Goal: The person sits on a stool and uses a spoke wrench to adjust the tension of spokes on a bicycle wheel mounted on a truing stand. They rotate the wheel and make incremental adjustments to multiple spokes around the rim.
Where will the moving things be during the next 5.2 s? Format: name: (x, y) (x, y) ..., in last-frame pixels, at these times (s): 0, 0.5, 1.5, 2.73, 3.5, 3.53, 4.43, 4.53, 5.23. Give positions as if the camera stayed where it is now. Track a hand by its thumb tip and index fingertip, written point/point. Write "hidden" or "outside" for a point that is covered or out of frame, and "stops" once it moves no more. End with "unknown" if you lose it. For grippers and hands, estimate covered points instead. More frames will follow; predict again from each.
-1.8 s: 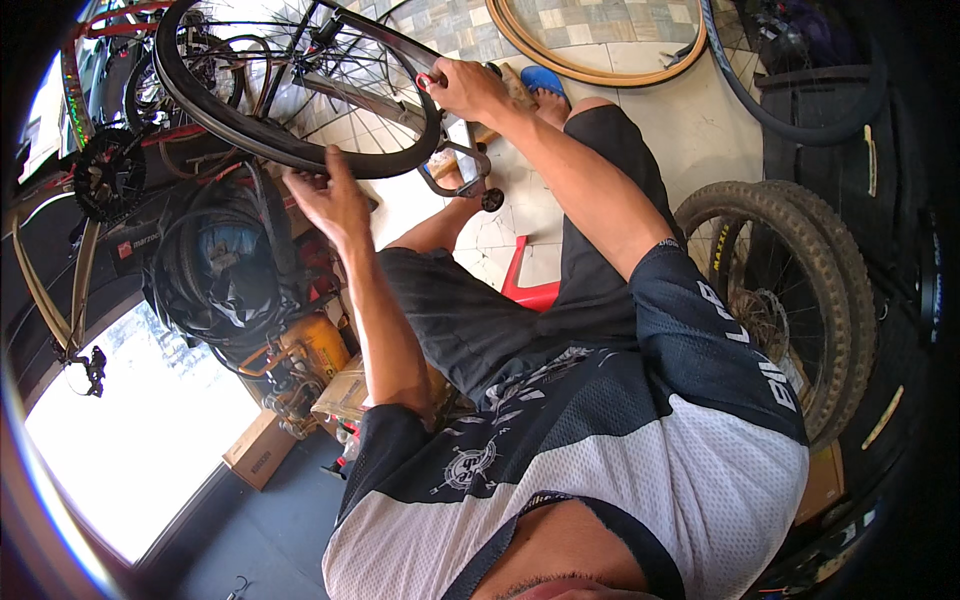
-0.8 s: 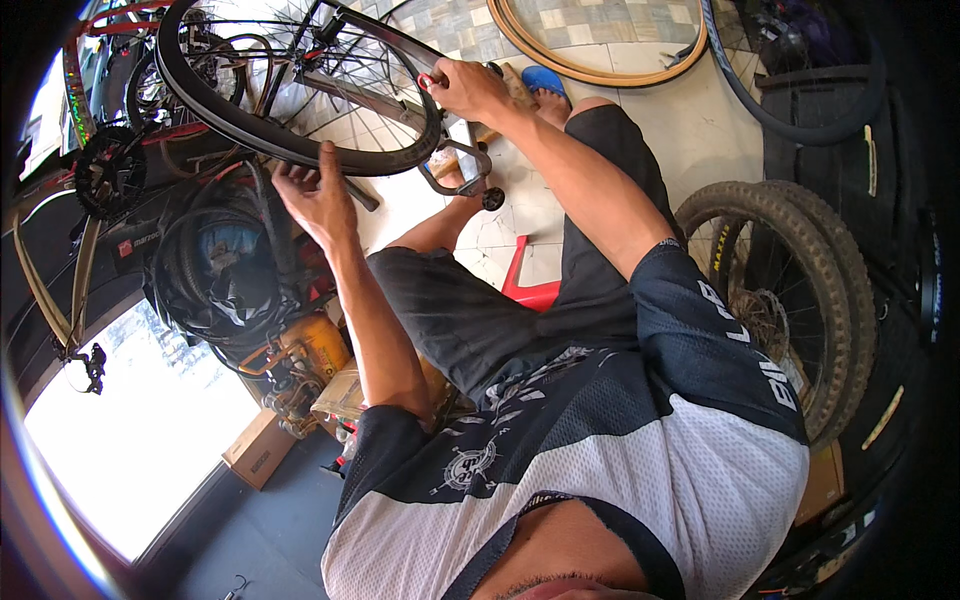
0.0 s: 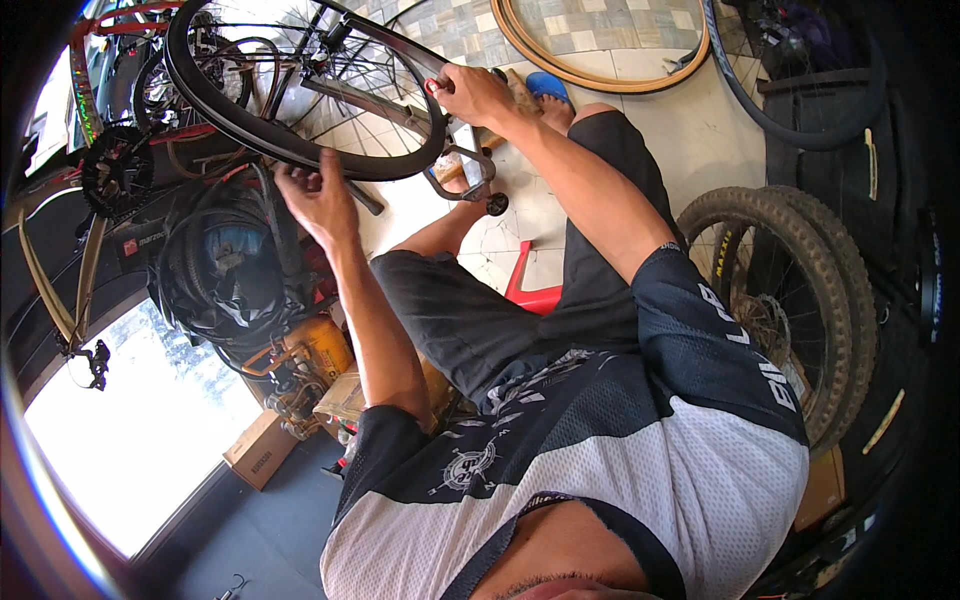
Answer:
black spoked bicycle wheel: (307, 73) (308, 75) (309, 74) (307, 75) (306, 81) (306, 81) (303, 76) (304, 76) (306, 98)
small red spoke wrench: (435, 85) (436, 85) (436, 84) (436, 88) (435, 91) (435, 91) (456, 83) (464, 86) hidden
left hand: (328, 148)/(299, 152) (316, 148)/(281, 152) (345, 149)/(313, 156) (336, 148)/(311, 152) (328, 151)/(303, 156) (329, 151)/(303, 155) (349, 153)/(329, 153) (364, 157)/(347, 157) (396, 206)/(401, 201)
right hand: (434, 93)/(444, 84) (438, 93)/(447, 87) (436, 91)/(447, 84) (436, 94)/(447, 87) (437, 97)/(447, 92) (437, 97)/(446, 92) (450, 89)/(452, 84) (456, 92)/(456, 88) (506, 177)/(517, 156)

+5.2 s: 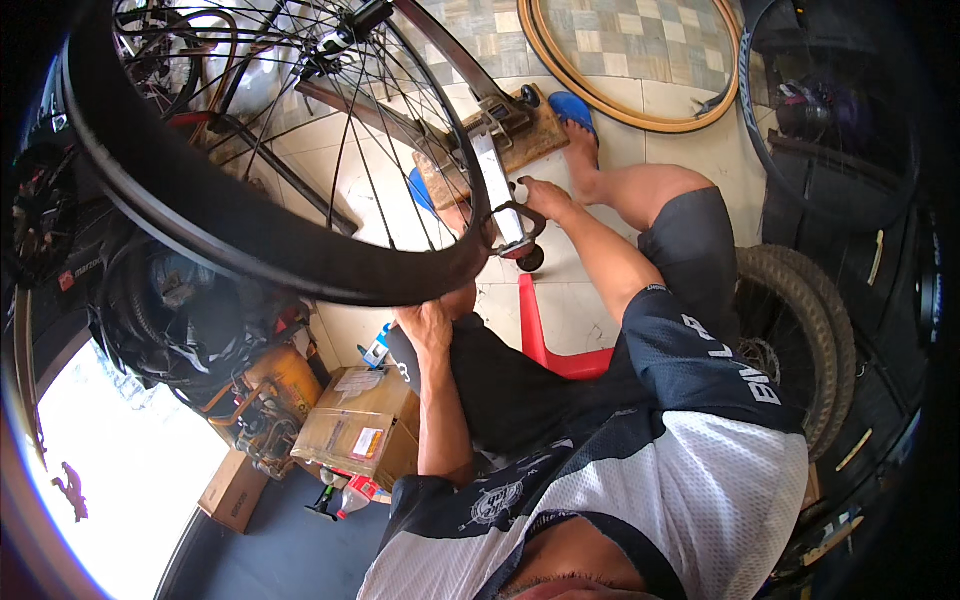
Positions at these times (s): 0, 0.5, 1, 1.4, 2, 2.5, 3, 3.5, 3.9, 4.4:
black spoked bicycle wheel: (293, 102) (291, 125) (288, 125) (292, 99) (328, 95) (344, 91) (342, 84) (333, 81) (339, 89) (342, 86)
left hand: (428, 272)/(421, 255) (422, 248)/(425, 245) (422, 247)/(431, 245) (432, 246)/(428, 240) (258, 267)/(267, 218) (361, 222)/(332, 213) (406, 240)/(351, 222) (431, 244)/(380, 228) (361, 230)/(300, 215) (382, 233)/(327, 216)
right hand: (513, 206)/(523, 181) (506, 195)/(508, 185) (504, 195)/(508, 186) (531, 186)/(537, 166) (518, 110)/(530, 84) (538, 133)/(545, 122) (532, 132)/(538, 120) (526, 134)/(530, 116) (527, 135)/(535, 124) (525, 132)/(529, 116)

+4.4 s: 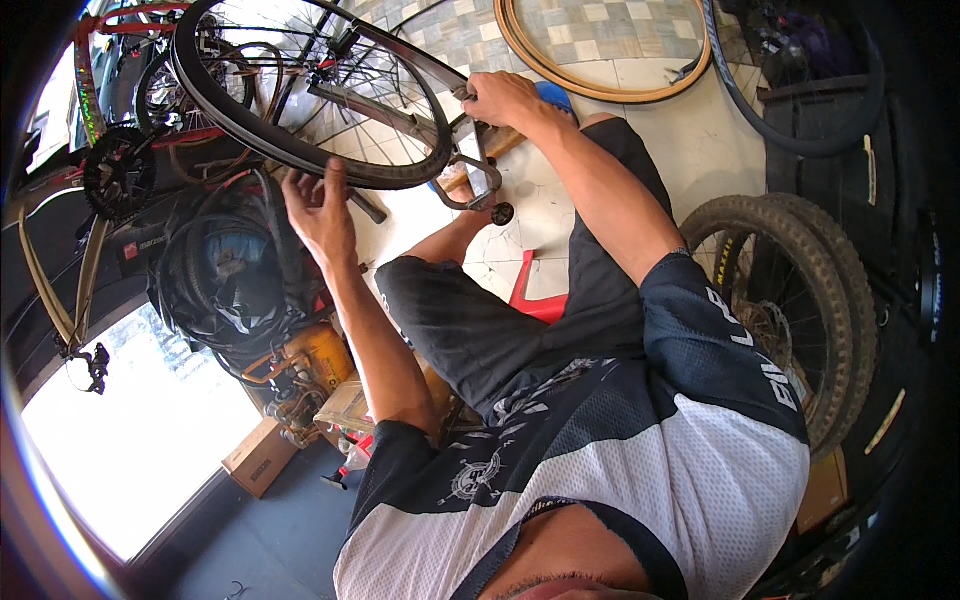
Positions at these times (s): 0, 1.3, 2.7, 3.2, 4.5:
left hand: (337, 161)/(314, 160) (327, 158)/(302, 159) (327, 157)/(317, 159) (275, 132)/(274, 139) (371, 154)/(378, 153)

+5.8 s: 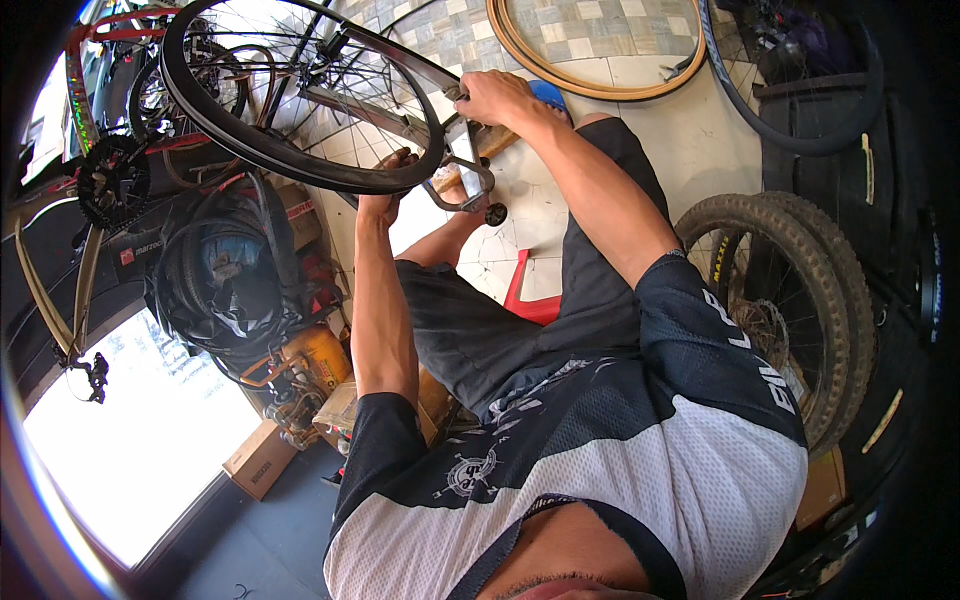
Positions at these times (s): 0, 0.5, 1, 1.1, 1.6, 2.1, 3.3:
left hand: (396, 153)/(407, 149) (352, 134)/(370, 138) (391, 136)/(397, 136) (396, 135)/(401, 135) (355, 141)/(375, 141) (329, 134)/(357, 137) (327, 185)/(339, 162)

